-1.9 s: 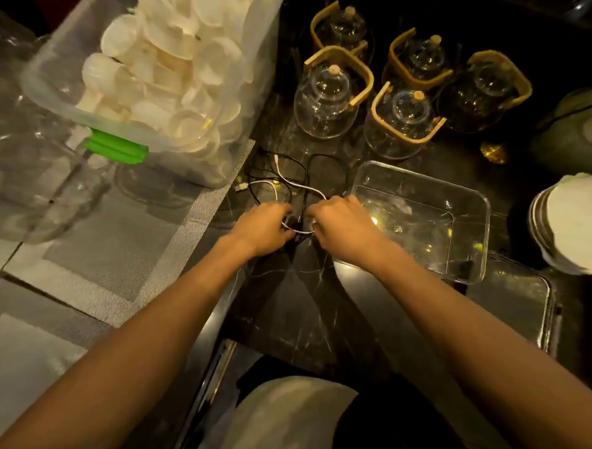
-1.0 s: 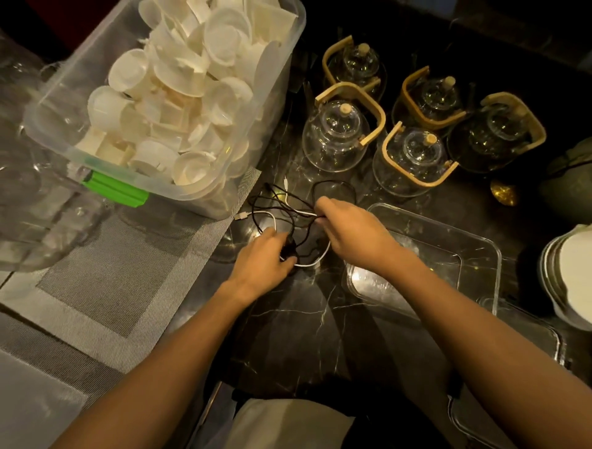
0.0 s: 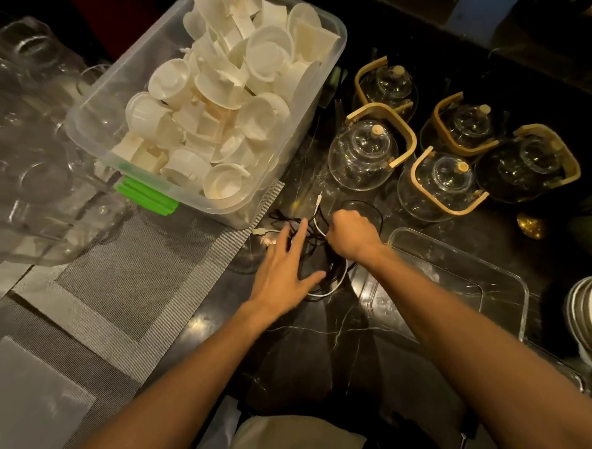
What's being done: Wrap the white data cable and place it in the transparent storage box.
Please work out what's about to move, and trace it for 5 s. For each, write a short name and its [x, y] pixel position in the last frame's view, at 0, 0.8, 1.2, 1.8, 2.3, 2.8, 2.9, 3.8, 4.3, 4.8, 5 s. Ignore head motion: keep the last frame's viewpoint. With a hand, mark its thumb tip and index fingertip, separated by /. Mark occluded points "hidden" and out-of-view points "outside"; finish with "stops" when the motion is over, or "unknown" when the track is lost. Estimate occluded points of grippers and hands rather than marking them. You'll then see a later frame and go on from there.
white data cable: [340, 276] [370, 225] [423, 177] [526, 272] [457, 313] [473, 317] [487, 290] [462, 342] [461, 288] [456, 299] [458, 284]
left hand: [323, 272]/[301, 218] [313, 256]/[282, 217] [296, 247]/[281, 234] [411, 234]/[431, 242] [414, 219]/[432, 220] [510, 285]/[513, 321] [511, 306]/[510, 336] [505, 248]/[507, 267] [493, 216]/[541, 261] [483, 262]/[491, 300] [470, 237]/[490, 271]
right hand: [331, 234]/[332, 236] [422, 166]/[425, 165] [583, 125]/[584, 120] outside/[576, 245] [568, 313]/[546, 302] [522, 266]/[479, 276] [503, 260]/[471, 267] [478, 281]/[459, 286] [454, 300]/[458, 341] [489, 259]/[492, 291] [490, 278]/[473, 290]

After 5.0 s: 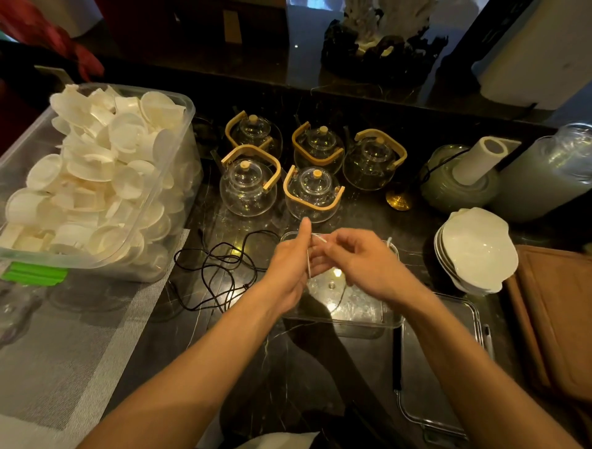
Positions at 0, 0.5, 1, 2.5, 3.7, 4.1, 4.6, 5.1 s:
white data cable: [310, 257] [317, 256] [332, 253] [332, 259] [342, 262] [335, 265] [330, 261] [338, 265]
left hand: [307, 220]/[335, 241] [313, 220]/[337, 242] [324, 223]/[320, 254] [320, 233]/[317, 247] [328, 234]/[339, 253] [327, 236]/[336, 260] [318, 234]/[330, 257] [327, 246]/[338, 264]
right hand: [322, 244]/[315, 258] [317, 271]/[318, 303] [325, 263]/[337, 274] [332, 267]/[325, 268] [347, 267]/[336, 263] [335, 266]/[321, 258] [332, 270]/[318, 266] [331, 270]/[343, 256]

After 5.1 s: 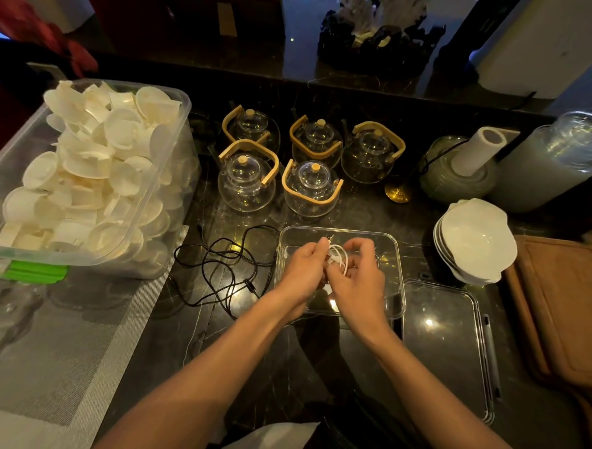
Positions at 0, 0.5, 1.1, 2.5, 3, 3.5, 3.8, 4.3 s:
white data cable: [338, 257] [332, 257] [333, 261] [333, 259] [337, 263] [325, 270] [319, 256] [314, 249]
left hand: [326, 239]/[338, 257] [320, 236]/[332, 255] [326, 230]/[328, 256] [324, 237]/[333, 263] [331, 244]/[332, 271] [321, 248]/[326, 269] [310, 253]/[316, 258] [311, 255]/[312, 253]
right hand: [331, 263]/[343, 249] [343, 247]/[344, 241] [337, 260]/[327, 264] [330, 259]/[334, 250] [354, 237]/[351, 238] [330, 257]/[325, 261] [321, 256]/[321, 256] [315, 264]/[312, 265]

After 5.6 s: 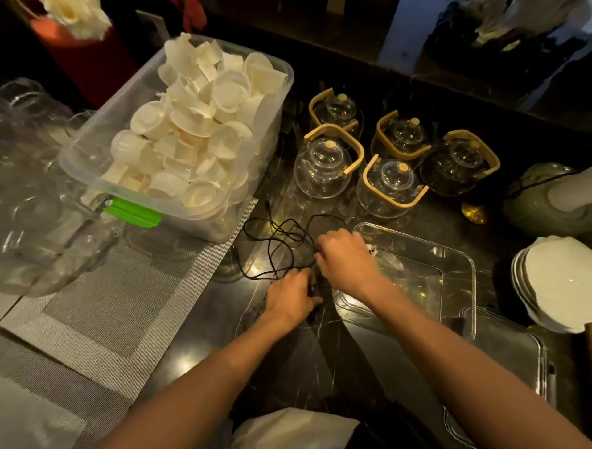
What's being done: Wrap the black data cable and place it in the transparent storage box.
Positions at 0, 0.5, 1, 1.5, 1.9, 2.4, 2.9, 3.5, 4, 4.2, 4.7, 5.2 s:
black data cable: [303, 248] [296, 248] [314, 251] [362, 235] [432, 243] [406, 284] [371, 230] [348, 221] [336, 229] [334, 234] [325, 173] [352, 180]
thin black data cable: [268, 241] [268, 241] [268, 241] [268, 241] [297, 257] [338, 307] [338, 307] [338, 307] [338, 307] [306, 266] [298, 258] [319, 264]
left hand: [321, 298]/[313, 284] [305, 276]/[302, 278] [310, 278]/[310, 274] [310, 282]/[301, 238] [309, 277]/[285, 235] [376, 209]/[386, 223] [361, 148]/[390, 167] [317, 205]/[337, 221] [312, 158]/[321, 184] [312, 149]/[322, 177] [275, 40]/[298, 83] [316, 48]/[337, 89]
right hand: [320, 251]/[321, 250] [317, 263]/[319, 255] [319, 229]/[311, 224] [411, 175]/[420, 159] [529, 141]/[527, 118] [391, 222]/[383, 222] [348, 270]/[349, 285] [359, 168]/[340, 202] [311, 256]/[309, 229] [312, 238]/[312, 236] [311, 240]/[306, 260] [312, 237]/[315, 213]

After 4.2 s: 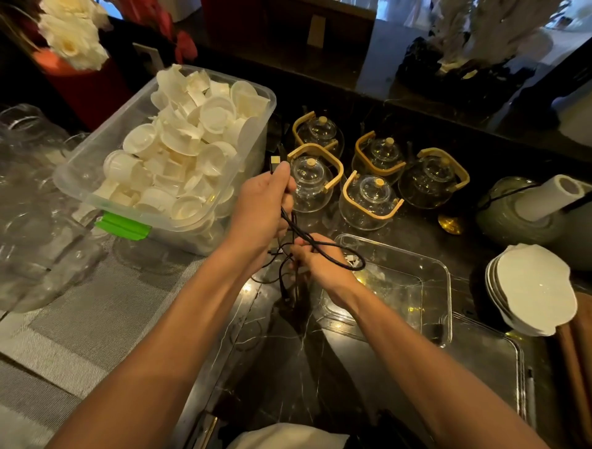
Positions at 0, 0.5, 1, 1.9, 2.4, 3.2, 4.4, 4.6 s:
black data cable: [313, 243] [302, 186] [325, 192] [465, 235] [433, 281] [407, 259] [397, 261] [402, 265]
left hand: [286, 164]/[295, 189] [245, 74]/[264, 108] [280, 80]/[297, 114] [474, 113]/[485, 151] [457, 203]/[470, 214] [425, 209]/[450, 225] [403, 230]/[419, 241] [407, 227]/[420, 233]
right hand: [294, 248]/[294, 246] [293, 250]/[289, 270] [292, 246]/[295, 224] [476, 215]/[457, 204] [484, 253]/[470, 245] [409, 273]/[412, 301] [404, 268]/[392, 287] [408, 281]/[411, 325]

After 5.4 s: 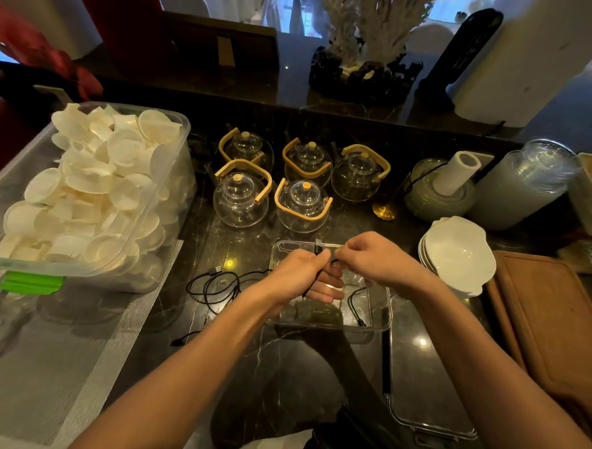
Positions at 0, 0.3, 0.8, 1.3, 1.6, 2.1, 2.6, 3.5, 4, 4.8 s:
black data cable: [319, 276] [324, 259] [334, 274] [316, 269] [305, 255] [327, 271] [334, 277] [316, 268] [318, 265] [316, 263]
left hand: [328, 249]/[340, 275] [323, 230]/[338, 239] [332, 238]/[358, 248] [322, 242]/[338, 260] [304, 221]/[328, 227] [320, 236]/[338, 252] [333, 251]/[324, 267] [301, 238]/[306, 251] [308, 233]/[308, 247] [305, 230]/[314, 245]
right hand: [336, 252]/[345, 270] [328, 259]/[324, 277] [348, 259]/[363, 279] [332, 243]/[334, 262] [308, 281]/[316, 314] [344, 263]/[342, 275] [346, 243]/[333, 244] [361, 229]/[346, 227] [328, 266]/[325, 271] [322, 269]/[312, 265]

